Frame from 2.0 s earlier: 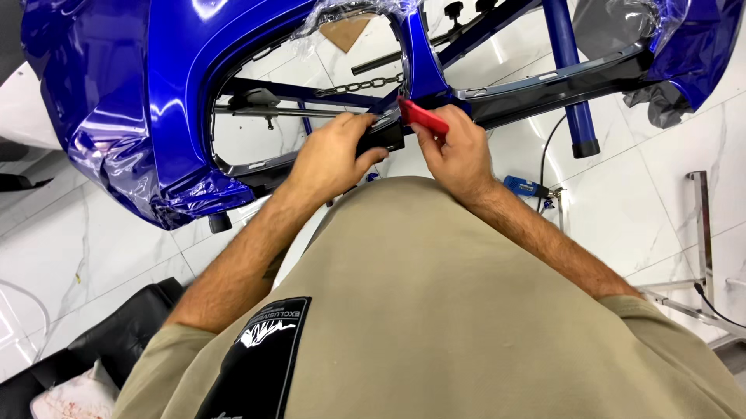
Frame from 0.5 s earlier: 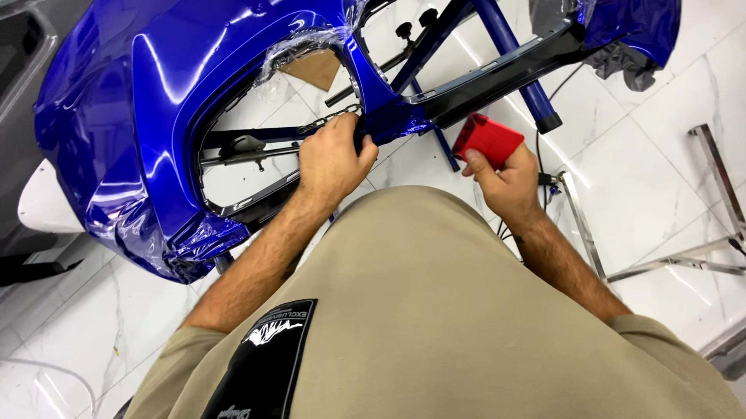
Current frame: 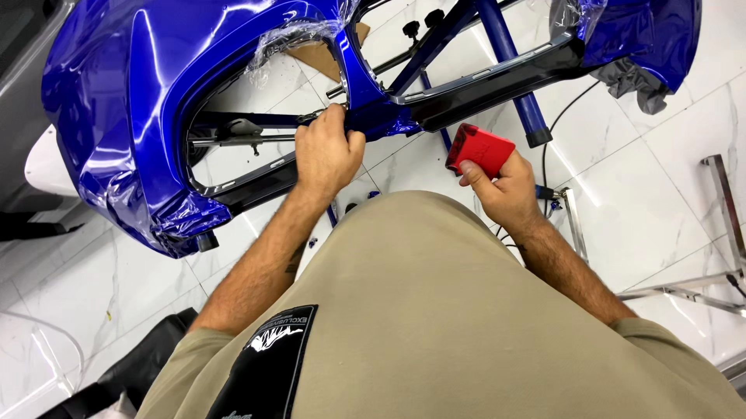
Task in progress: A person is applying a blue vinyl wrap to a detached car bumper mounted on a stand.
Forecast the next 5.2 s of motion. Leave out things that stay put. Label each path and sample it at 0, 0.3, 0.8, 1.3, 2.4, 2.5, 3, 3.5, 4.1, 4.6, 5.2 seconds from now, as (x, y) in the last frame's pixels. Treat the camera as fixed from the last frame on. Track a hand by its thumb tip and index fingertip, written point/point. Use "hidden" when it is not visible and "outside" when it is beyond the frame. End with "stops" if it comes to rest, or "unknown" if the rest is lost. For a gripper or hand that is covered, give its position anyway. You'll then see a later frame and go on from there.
red squeegee card: (480, 152) (470, 155) (462, 153) (443, 163) (434, 155) (433, 153) (424, 153) (417, 154) (433, 158) (446, 158) (484, 130)
left hand: (352, 136)/(344, 122) (351, 126)/(348, 122) (346, 117)/(347, 124) (363, 115)/(355, 115) (350, 150)/(355, 115) (352, 153)/(354, 113) (364, 147)/(352, 109) (357, 162)/(353, 110) (351, 158)/(357, 118) (366, 122)/(375, 110) (385, 101)/(389, 101)
right hand: (466, 161)/(468, 159) (459, 165)/(462, 162) (447, 165)/(453, 161) (426, 173)/(433, 171) (415, 169)/(427, 160) (415, 167)/(426, 160) (409, 171)/(419, 154) (401, 169)/(412, 154) (426, 162)/(432, 152) (445, 166)/(447, 150) (487, 140)/(481, 120)

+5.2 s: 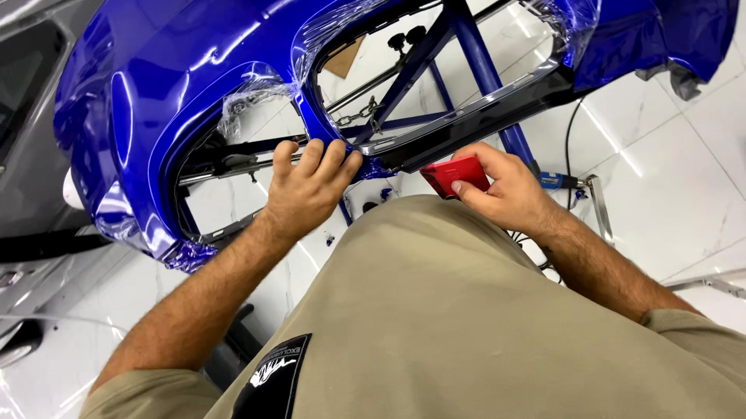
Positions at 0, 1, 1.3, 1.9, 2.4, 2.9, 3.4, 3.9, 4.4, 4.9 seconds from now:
red squeegee card: (456, 177) (374, 212) (301, 202) (291, 212) (318, 202) (313, 198) (315, 208) (326, 205) (332, 218) (335, 213)
left hand: (345, 160)/(352, 157) (371, 219)/(367, 206) (284, 205)/(282, 196) (312, 173)/(313, 157) (336, 171)/(323, 162) (331, 171)/(318, 161) (330, 178)/(322, 157) (332, 172)/(316, 152) (329, 177)/(323, 167) (330, 170)/(323, 158)
right hand: (460, 187)/(452, 168) (382, 217)/(384, 209) (380, 171)/(366, 152) (366, 167)/(358, 150) (363, 153)/(364, 148) (368, 138)/(370, 134) (353, 134)/(355, 135) (366, 131)/(364, 130) (366, 158)/(361, 151) (354, 156)/(345, 139)

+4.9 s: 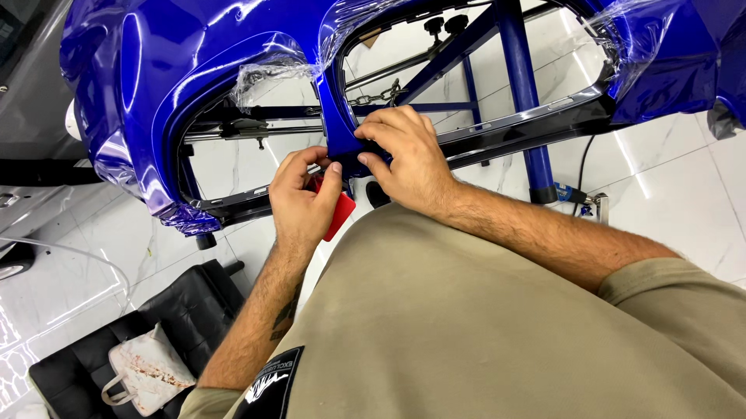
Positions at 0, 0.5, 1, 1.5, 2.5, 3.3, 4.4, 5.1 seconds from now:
red squeegee card: (335, 209) (350, 208) (458, 134) (508, 134) (506, 140) (505, 147) (496, 205) (440, 256)
left hand: (335, 165)/(330, 151) (319, 169)/(327, 172) (361, 166)/(350, 132) (377, 160)/(363, 139) (369, 149)/(359, 145) (371, 155)/(358, 137) (362, 154)/(361, 146) (359, 159)/(370, 161)
right hand: (363, 154)/(356, 136) (353, 224)/(348, 202) (464, 140)/(458, 116) (510, 140)/(505, 115) (508, 147)/(506, 123) (506, 153)/(504, 133) (498, 211)/(503, 194) (438, 262)/(452, 245)

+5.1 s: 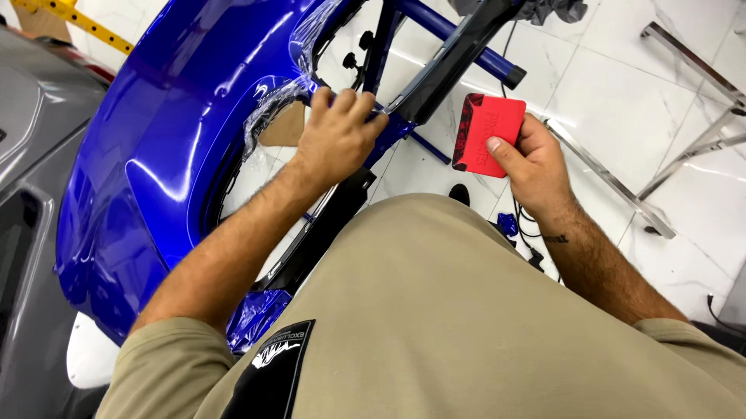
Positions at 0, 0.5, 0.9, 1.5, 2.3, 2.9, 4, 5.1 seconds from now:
red squeegee card: (488, 136) (484, 143) (485, 113) (472, 80) (409, 144) (396, 131) (425, 118) (288, 216)
left hand: (373, 125)/(383, 120) (387, 113)/(366, 116) (382, 126)/(372, 114) (383, 129)/(369, 116) (377, 183)/(355, 150) (363, 179)/(348, 157) (358, 166)/(347, 153) (270, 204)/(268, 197)
right hand: (492, 140)/(489, 121) (489, 148)/(486, 125) (489, 117)/(486, 102) (477, 82)/(469, 67) (418, 153)/(425, 137) (394, 147)/(391, 134) (418, 134)/(426, 134) (504, 256)/(514, 263)

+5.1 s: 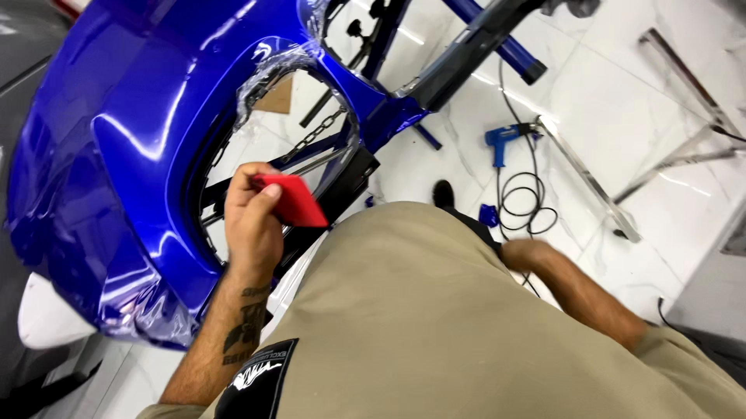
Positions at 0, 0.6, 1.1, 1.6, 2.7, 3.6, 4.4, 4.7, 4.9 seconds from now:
red squeegee card: (291, 200) (378, 253) (401, 238) (391, 215) (340, 198) (348, 187) (348, 186) (346, 190) (343, 193)
slim black and red wrap tool: hidden hidden hidden hidden (439, 150) (389, 169) stops
left hand: (274, 186)/(271, 177) (393, 201)/(393, 217) (407, 188)/(409, 199) (396, 177)/(391, 143) (366, 156)/(362, 139) (378, 150)/(359, 141) (372, 151)/(357, 142) (366, 154)/(357, 140) (359, 159)/(355, 140)
right hand: (498, 255)/(506, 263) (520, 223)/(521, 232) (538, 209)/(532, 217) (537, 200)/(533, 208) (447, 170)/(439, 179) (392, 181)/(397, 175) stops

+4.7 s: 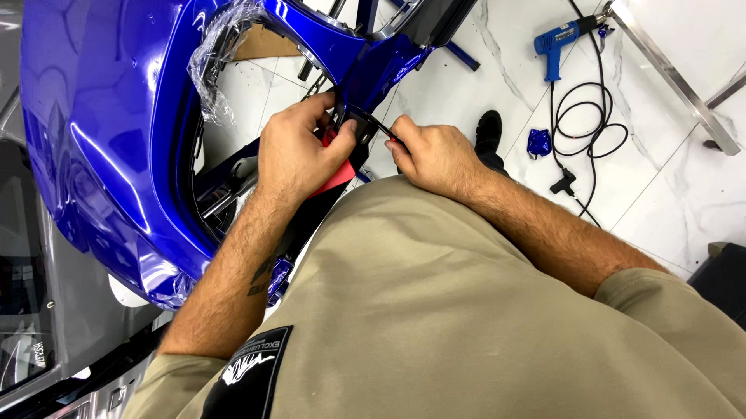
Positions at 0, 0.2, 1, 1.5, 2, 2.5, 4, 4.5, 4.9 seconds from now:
red squeegee card: (337, 171) (335, 174) (332, 175) (331, 176) (330, 179) (333, 181) (361, 169) stops
slim black and red wrap tool: (382, 129) (383, 129) (389, 130) (394, 130) (393, 130) (402, 131) (398, 118) (399, 115) (401, 110)
left hand: (353, 123)/(341, 108) (347, 130)/(339, 107) (341, 131)/(336, 103) (340, 132)/(334, 103) (340, 134)/(336, 107) (338, 132)/(330, 103) (365, 118)/(359, 100) (368, 119)/(362, 101) (372, 117)/(366, 100)
right hand: (393, 146)/(399, 138) (395, 146)/(401, 139) (402, 147)/(412, 143) (409, 148)/(420, 146) (412, 147)/(423, 145) (417, 146)/(425, 139) (400, 138)/(390, 100) (404, 138)/(400, 98) (409, 139)/(404, 97)

